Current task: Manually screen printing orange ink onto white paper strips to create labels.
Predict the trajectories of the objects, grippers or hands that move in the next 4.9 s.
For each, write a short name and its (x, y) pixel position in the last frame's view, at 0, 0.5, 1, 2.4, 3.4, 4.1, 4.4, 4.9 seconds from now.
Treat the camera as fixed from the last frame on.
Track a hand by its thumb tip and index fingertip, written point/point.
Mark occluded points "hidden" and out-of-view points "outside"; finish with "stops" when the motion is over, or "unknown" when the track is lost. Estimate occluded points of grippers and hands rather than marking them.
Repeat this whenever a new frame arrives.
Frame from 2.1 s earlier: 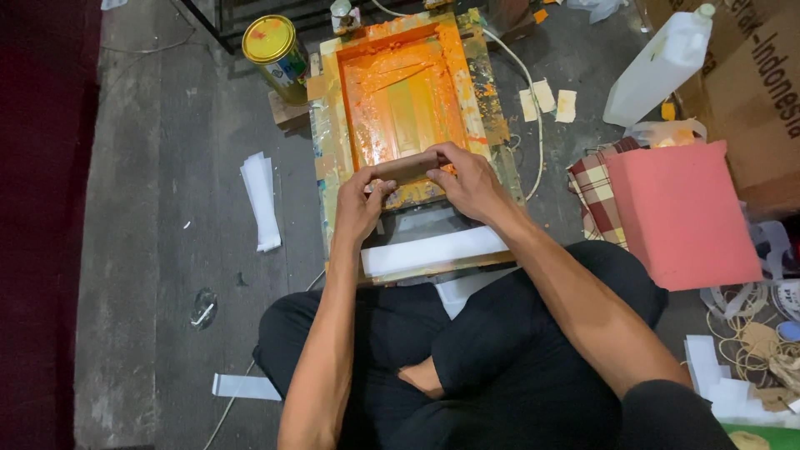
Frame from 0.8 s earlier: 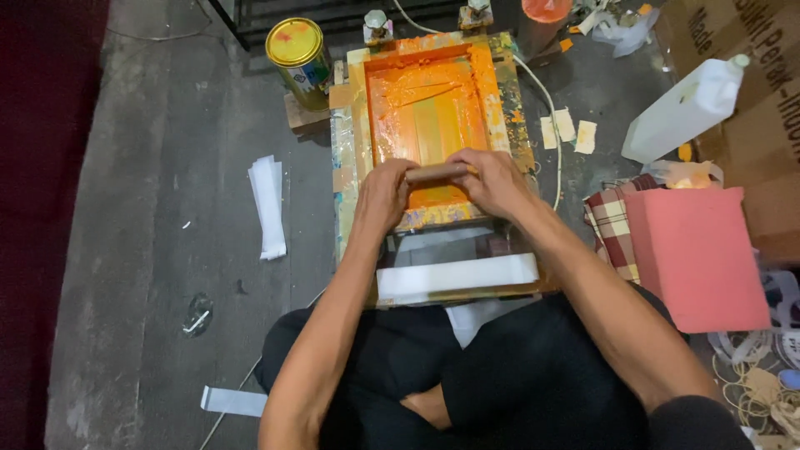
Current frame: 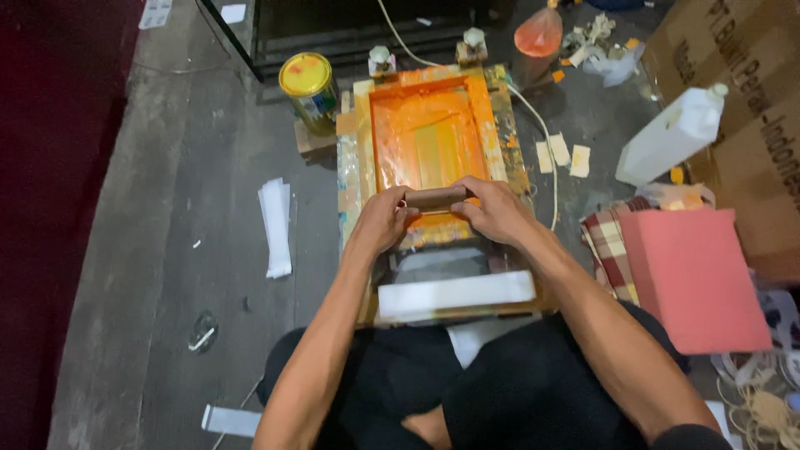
wooden squeegee: (435, 198) (429, 133) (436, 190) (429, 146) (442, 208) (423, 134) (432, 174) (443, 208)
left hand: (401, 211)/(415, 200) (396, 141)/(413, 128) (407, 200)/(420, 190) (401, 154)/(413, 144) (411, 221)/(423, 208) (397, 144)/(408, 131) (404, 183)/(416, 174) (414, 217)/(426, 205)
right hand: (463, 206)/(454, 196) (453, 137)/(441, 127) (465, 194)/(455, 183) (456, 148)/(444, 141) (468, 217)/(458, 206) (446, 138)/(433, 128) (458, 175)/(443, 167) (466, 213)/(457, 202)

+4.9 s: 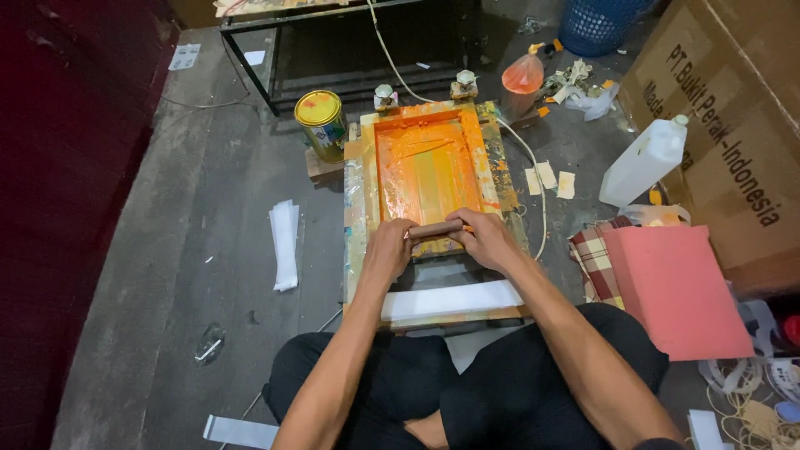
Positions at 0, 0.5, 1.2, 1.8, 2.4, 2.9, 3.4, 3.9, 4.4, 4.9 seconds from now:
wooden squeegee: (435, 230) (427, 206) (420, 181) (424, 216) (420, 171) (420, 179) (430, 212) (428, 216) (429, 218) (436, 212)
left hand: (409, 239)/(420, 228) (400, 217)/(409, 210) (396, 191)/(407, 179) (402, 229)/(407, 223) (397, 184)/(404, 170) (396, 187)/(407, 177) (404, 226)/(414, 217) (414, 227)/(409, 224) (417, 228)/(412, 226) (420, 221)/(420, 217)
right hand: (456, 234)/(447, 224) (452, 211)/(444, 201) (445, 182)/(433, 177) (450, 220)/(441, 210) (445, 174)/(436, 163) (442, 179)/(429, 172) (456, 213)/(445, 205) (448, 222)/(445, 211) (447, 222)/(444, 209) (450, 217)/(445, 202)

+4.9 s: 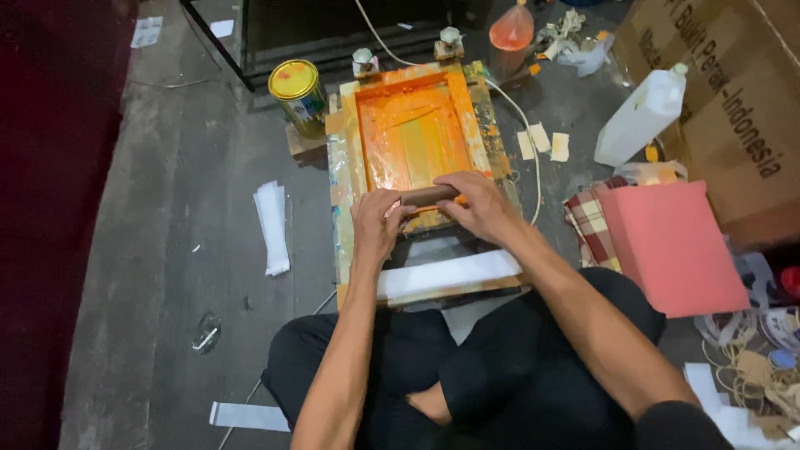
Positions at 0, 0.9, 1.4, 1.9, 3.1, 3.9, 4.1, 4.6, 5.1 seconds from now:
wooden squeegee: (428, 196) (496, 162) (473, 164) (476, 172) (419, 75) stops
orange-inked screen printing frame: (412, 144) (412, 144) (412, 144) (416, 146) (413, 113) (413, 91) (415, 92) (416, 99) (417, 133)
white paper strip: hidden hidden hidden hidden (416, 189) (417, 178) (418, 177) (398, 196) (455, 251)
left hand: (411, 206)/(410, 201) (440, 217)/(434, 193) (470, 196)/(472, 181) (434, 207)/(425, 187) (370, 164)/(351, 135) (354, 119)/(338, 95) (359, 126)/(343, 103) (363, 133)/(351, 114) (388, 207)/(377, 193)
right hand: (442, 202)/(436, 185) (503, 170)/(517, 161) (474, 174)/(491, 170) (476, 185)/(496, 184) (510, 161)/(508, 159) (429, 237)/(429, 228) (433, 227)/(436, 228) (434, 231)/(438, 229) (496, 256)/(487, 246)

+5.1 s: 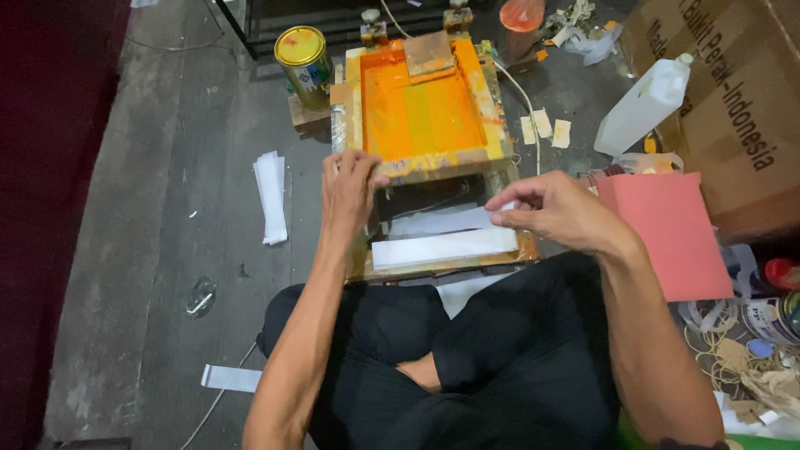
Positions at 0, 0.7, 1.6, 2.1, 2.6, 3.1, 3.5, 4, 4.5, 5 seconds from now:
wooden squeegee: (429, 56) (429, 56) (429, 56) (429, 56) (429, 56) (431, 64) (432, 58) (462, 127) (480, 131) (480, 136)
white paper strip: (458, 217) (420, 181) (246, 177) (268, 193) stops
left hand: (391, 176)/(380, 163) (381, 182)/(375, 177) (253, 201)/(241, 189) (281, 160)/(272, 151) (394, 85)/(393, 76) (419, 82)/(407, 65) (418, 76)/(408, 56) (442, 127)/(446, 104) (451, 138)/(467, 117) (441, 159)/(455, 137)
right hand: (498, 223)/(489, 214) (434, 151)/(427, 133) (265, 212)/(266, 213) (297, 175)/(294, 169) (457, 76)/(459, 70) (452, 72)/(452, 52) (455, 64)/(459, 42) (476, 128)/(489, 129) (486, 147)/(496, 153) (496, 161)/(507, 159)

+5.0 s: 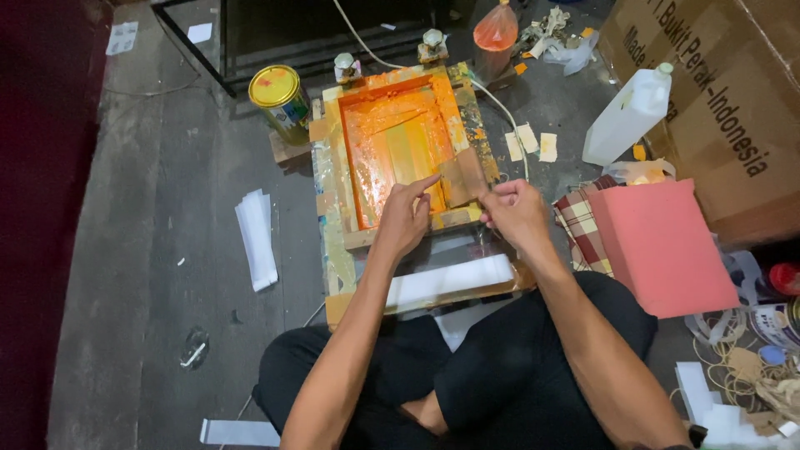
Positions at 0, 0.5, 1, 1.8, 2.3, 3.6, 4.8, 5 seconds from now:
wooden squeegee: (464, 177) (452, 103) stops
orange-inked screen printing frame: (402, 154) (402, 154) (402, 154) (402, 154) (402, 154) (398, 149) (403, 111) (402, 110)
white paper strip: hidden hidden (420, 274) (416, 264) (413, 240) (463, 267) (411, 183) (413, 185)
left hand: (426, 201)/(438, 177) (415, 290)/(407, 260) (405, 295)/(395, 266) (359, 262)/(365, 259) (345, 231)/(357, 236) (399, 235)/(386, 208) (382, 151)/(354, 122) (380, 149)/(354, 122)
right hand: (483, 199)/(495, 194) (453, 283)/(449, 251) (452, 283)/(446, 257) (460, 255)/(458, 224) (466, 240)/(466, 220) (485, 262)/(487, 276) (411, 251)/(419, 221) (415, 255)/(424, 231)

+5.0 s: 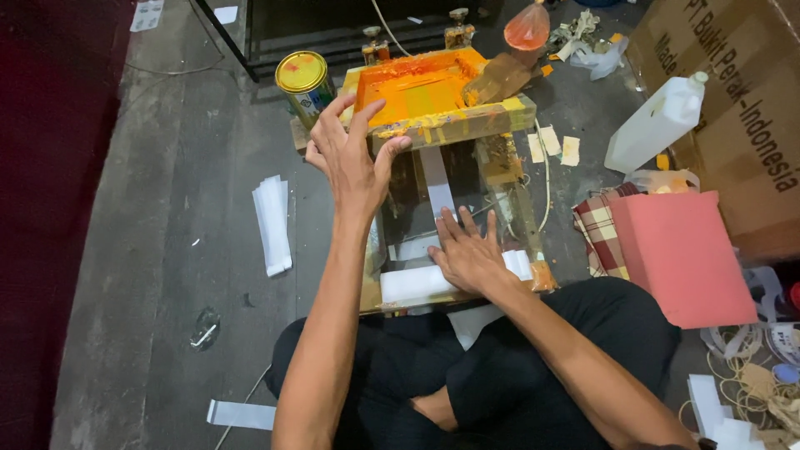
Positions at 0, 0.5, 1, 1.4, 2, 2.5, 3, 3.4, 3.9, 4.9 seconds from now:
wooden squeegee: (498, 80) (498, 80) (498, 80) (498, 80) (498, 80) (498, 80) (499, 175) (430, 134) (407, 85) (421, 199)
orange-inked screen printing frame: (432, 96) (432, 95) (433, 95) (432, 95) (430, 105) (429, 148) (423, 145) stops
left hand: (410, 133)/(385, 103) (410, 132)/(387, 103) (412, 135)/(387, 106) (410, 136)/(388, 106) (413, 159)/(396, 139) (425, 231)/(412, 213) (425, 219)/(406, 193) (421, 160)/(410, 120) (395, 119)/(399, 106) (402, 213)/(418, 202)
right hand: (433, 248)/(442, 224) (433, 243)/(440, 217) (432, 241)/(438, 215) (432, 240)/(436, 212) (444, 248)/(443, 250) (461, 254)/(459, 259) (490, 190)/(521, 172) (445, 160)/(445, 144) (423, 113)/(423, 102) (447, 208)/(451, 211)

